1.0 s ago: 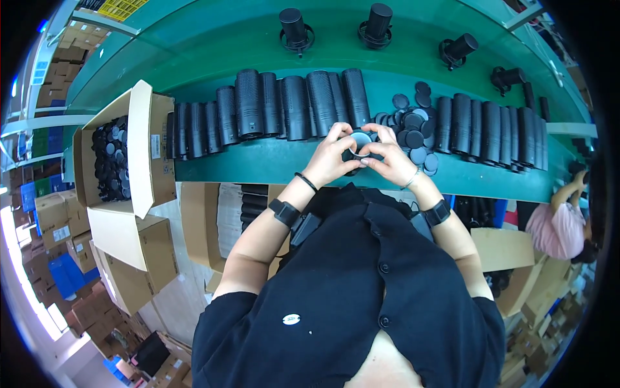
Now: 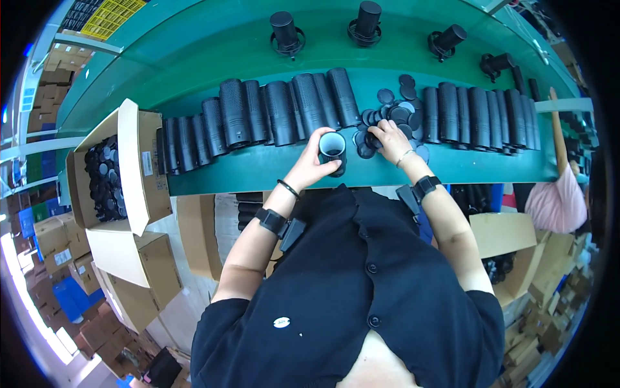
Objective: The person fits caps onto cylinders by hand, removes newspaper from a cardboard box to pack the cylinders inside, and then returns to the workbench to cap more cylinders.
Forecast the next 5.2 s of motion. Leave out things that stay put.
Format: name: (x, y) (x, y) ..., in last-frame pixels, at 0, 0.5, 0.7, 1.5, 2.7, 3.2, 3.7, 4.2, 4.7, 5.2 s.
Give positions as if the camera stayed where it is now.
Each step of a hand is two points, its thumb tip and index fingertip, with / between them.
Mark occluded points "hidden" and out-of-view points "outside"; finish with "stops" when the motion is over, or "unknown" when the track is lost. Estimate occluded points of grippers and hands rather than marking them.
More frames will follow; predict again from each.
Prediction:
black ribbed cylinder: (333, 153) (338, 153) (342, 152) (350, 158) (356, 156) (355, 157) (353, 157) (352, 156) (348, 160) (345, 166)
round black cap: (374, 139) (383, 121) (390, 111) (369, 133) (363, 148) (361, 149) (358, 150) (356, 151) (348, 156) (347, 160)
left hand: (340, 164)/(334, 132) (352, 165)/(343, 136) (354, 164)/(349, 138) (362, 175)/(366, 145) (367, 166)/(360, 135) (367, 157)/(361, 136) (366, 157)/(357, 139) (362, 158)/(356, 138) (360, 166)/(349, 130) (358, 170)/(345, 136)
right hand: (383, 146)/(372, 131) (375, 126)/(382, 114) (385, 110)/(391, 109) (379, 145)/(366, 118) (371, 164)/(363, 137) (370, 164)/(359, 138) (366, 167)/(360, 141) (361, 163)/(353, 141) (350, 155)/(342, 144) (353, 151)/(343, 145)

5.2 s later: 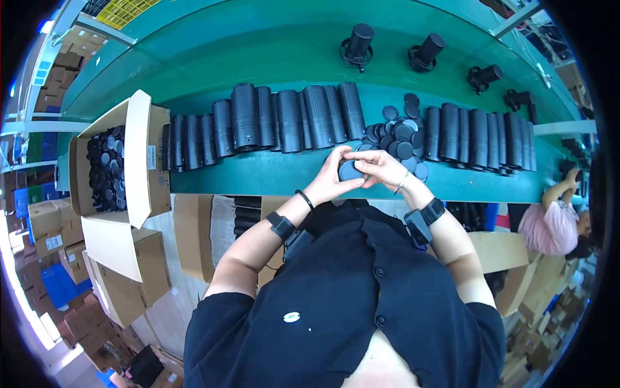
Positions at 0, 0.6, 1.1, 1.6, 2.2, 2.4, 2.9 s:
black ribbed cylinder: (348, 177) (341, 168) (342, 172) (354, 170) (349, 73) (332, 54) (326, 55)
round black cap: (351, 171) (345, 161) (344, 166) (355, 167) (336, 43) (318, 31) (321, 35)
black ribbed cylinder: (245, 116) (245, 116) (245, 116) (245, 116) (244, 116) (244, 122) (284, 161)
left hand: (359, 182)/(350, 148) (354, 179)/(349, 149) (351, 177)/(343, 145) (355, 170)/(356, 149) (257, 109)/(225, 89) (250, 119)/(218, 91) (292, 172)/(283, 140)
right hand: (357, 163)/(347, 157) (358, 153)/(349, 153) (349, 169)/(343, 157) (361, 170)/(355, 158) (350, 83)/(358, 73) (329, 60)/(342, 47) (319, 68)/(318, 49)

